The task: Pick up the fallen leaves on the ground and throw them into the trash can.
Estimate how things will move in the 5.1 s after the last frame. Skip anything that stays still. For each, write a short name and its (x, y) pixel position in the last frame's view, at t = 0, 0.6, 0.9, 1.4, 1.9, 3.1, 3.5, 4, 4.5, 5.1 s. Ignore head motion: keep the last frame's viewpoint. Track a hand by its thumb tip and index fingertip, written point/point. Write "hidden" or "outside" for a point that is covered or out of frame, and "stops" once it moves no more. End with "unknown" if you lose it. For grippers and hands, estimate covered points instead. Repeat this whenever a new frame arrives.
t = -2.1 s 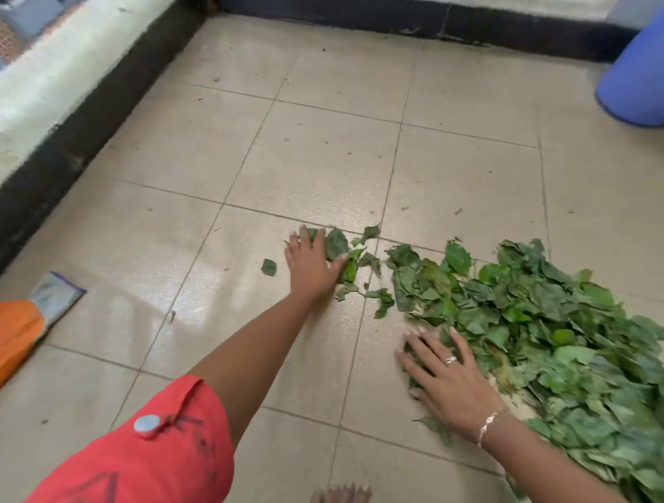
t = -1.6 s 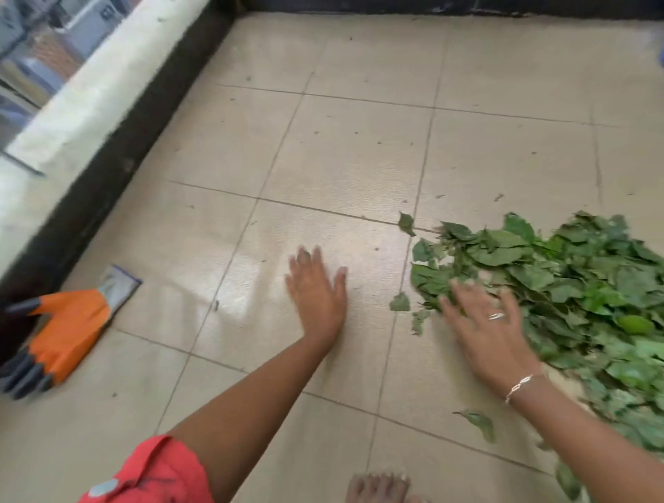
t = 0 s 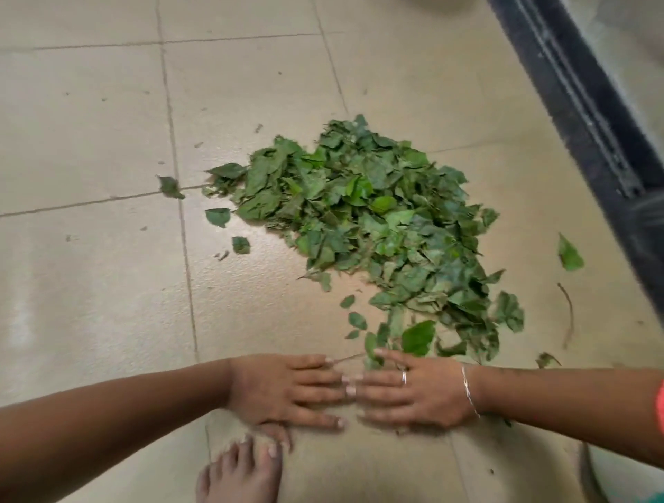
pile of green leaves: (379, 218) (362, 136) (352, 149) (352, 149) (352, 149) (352, 149) (352, 149) (354, 144) (325, 99) (341, 86)
left hand: (295, 442)/(340, 415) (340, 204)/(375, 185) (374, 245)/(391, 216) (356, 385)/(387, 364) (356, 391)/(387, 368) (377, 266)/(394, 212) (357, 406)/(394, 396) (348, 194)/(343, 164) (334, 183)/(330, 146) (328, 151)/(333, 152)
right hand: (393, 408)/(359, 395) (410, 185)/(383, 165) (471, 276)/(441, 278) (508, 350)/(478, 344) (512, 426)/(475, 417) (501, 270)/(544, 268) (524, 218)/(547, 215) (466, 238)/(496, 250) outside (408, 227)/(384, 203)

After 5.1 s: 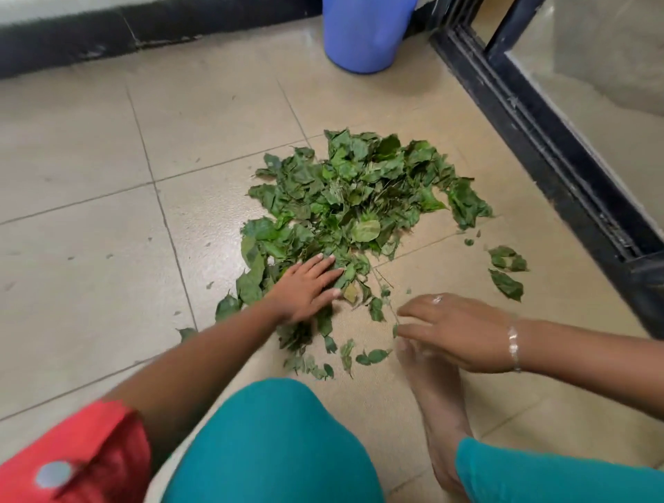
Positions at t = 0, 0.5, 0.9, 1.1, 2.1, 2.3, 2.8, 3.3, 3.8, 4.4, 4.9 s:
pile of green leaves: (342, 207) (336, 210) (358, 179) (354, 175) (357, 170) stops
left hand: (343, 282)/(342, 263) (218, 317)/(183, 349) (304, 237)/(263, 245) (271, 236)/(235, 235) (307, 294)/(280, 290) (302, 289)/(315, 300) (305, 318)/(313, 331) (343, 305)/(333, 326) (356, 272)/(349, 279) (348, 237)/(349, 196) (348, 242)/(341, 236)
right hand: (435, 355)/(408, 333) (328, 337)/(291, 339) (348, 210)/(310, 207) (361, 171)/(339, 149) (371, 323)/(340, 316) (382, 264)/(356, 255) (379, 276)/(358, 285) (403, 312)/(390, 327) (380, 247)/(358, 253) (414, 246)/(394, 259) (510, 263)/(496, 274)

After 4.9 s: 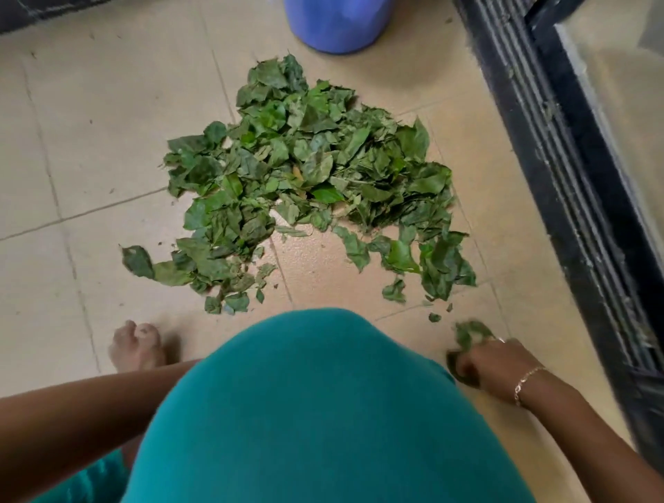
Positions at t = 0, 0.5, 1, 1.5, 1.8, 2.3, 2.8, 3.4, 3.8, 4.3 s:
pile of green leaves: (311, 176) (311, 176) (309, 179) (330, 176) (336, 167) (330, 164) (309, 172) (323, 172) (316, 162) (323, 167)
left hand: (288, 300)/(287, 284) (295, 363)/(303, 353) (360, 325)/(377, 302) (151, 229)/(128, 228) (207, 217)/(192, 209) (209, 190)/(180, 180) (239, 105)/(244, 28) (280, 119)/(297, 44) (298, 90)/(304, 3) (282, 105)/(278, 24)
right hand: (472, 364)/(455, 368) (364, 309)/(331, 307) (427, 258)/(409, 261) (272, 376)/(255, 372) (294, 236)/(262, 212) (305, 226)/(286, 188) (332, 189)/(301, 108) (368, 104)/(344, 99) outside outside

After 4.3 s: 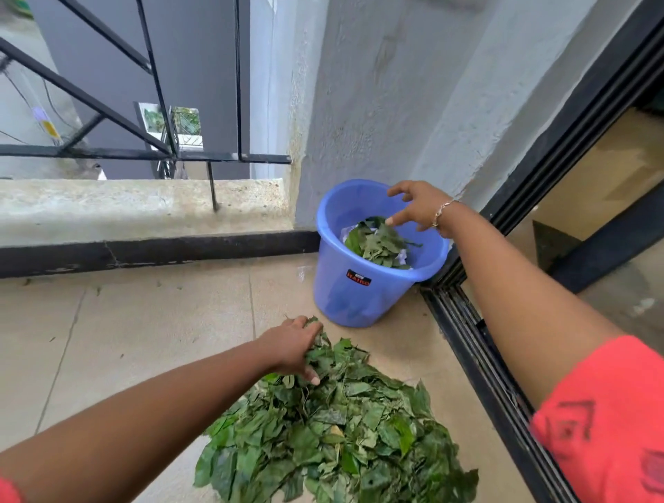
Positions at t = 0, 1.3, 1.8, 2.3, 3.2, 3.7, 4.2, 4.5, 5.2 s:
pile of green leaves: (337, 430) (340, 440) (340, 429) (344, 433) (348, 430) (351, 440) (353, 447) (351, 440) (353, 428)
left hand: (318, 380)/(321, 316) (288, 389)/(302, 373) (284, 392)/(298, 373) (298, 373)/(310, 351) (406, 227)/(397, 195) (310, 471)/(350, 381) (329, 375)/(350, 368) (347, 361)/(352, 361) (391, 202)/(393, 197)
right hand: (387, 224)/(386, 195) (364, 399)/(354, 359) (409, 228)/(397, 211) (427, 266)/(429, 253) (406, 414)/(407, 404) (407, 429)/(405, 414) (397, 417)/(396, 403) (400, 415)/(400, 400) (396, 425)/(394, 404)

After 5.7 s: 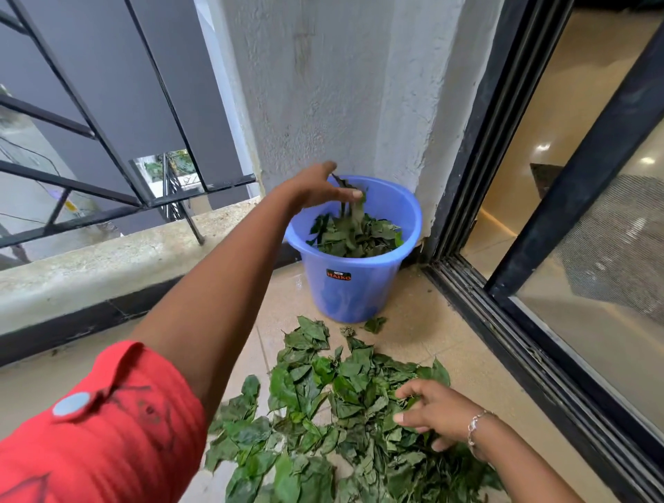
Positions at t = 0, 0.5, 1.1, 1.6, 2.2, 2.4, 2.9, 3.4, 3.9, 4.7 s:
pile of green leaves: (348, 420) (359, 431) (365, 429) (388, 433) (365, 408) (356, 398) (365, 403) (361, 397) (377, 433) (362, 431)
left hand: (359, 192)/(338, 167) (264, 473)/(224, 388) (293, 435)/(309, 410) (301, 424)/(310, 400) (295, 434)/(304, 403) (296, 433)/(306, 398) (304, 393)/(306, 366) (364, 175)/(334, 165) (383, 233)/(361, 221) (335, 433)/(343, 416)
right hand: (390, 416)/(388, 394) (423, 465)/(423, 377) (406, 430)/(382, 400) (430, 399)/(401, 376) (399, 161)/(386, 145) (384, 154)/(377, 146) (355, 143)/(373, 139) (429, 346)/(431, 337) (447, 421)/(447, 382) (374, 456)/(361, 417)

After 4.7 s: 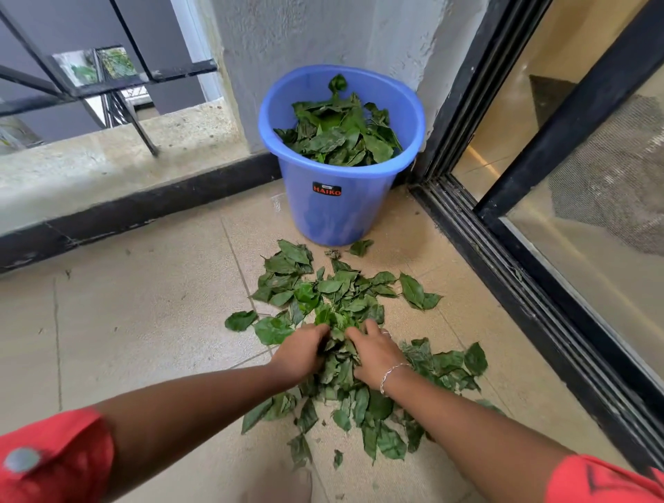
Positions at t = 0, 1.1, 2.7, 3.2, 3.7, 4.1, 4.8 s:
pile of green leaves: (348, 347) (333, 318) (340, 335) (331, 334) (335, 333) (339, 331) (338, 346)
left hand: (321, 351)/(329, 335) (305, 318)/(303, 314) (294, 389)/(302, 384) (302, 502)/(299, 472) unknown
right hand: (360, 368)/(347, 336) (404, 56)/(387, 34) (381, 340)/(401, 317) (371, 363)/(357, 334) (339, 391)/(326, 391) (381, 390)/(397, 337) (359, 356)/(358, 286)

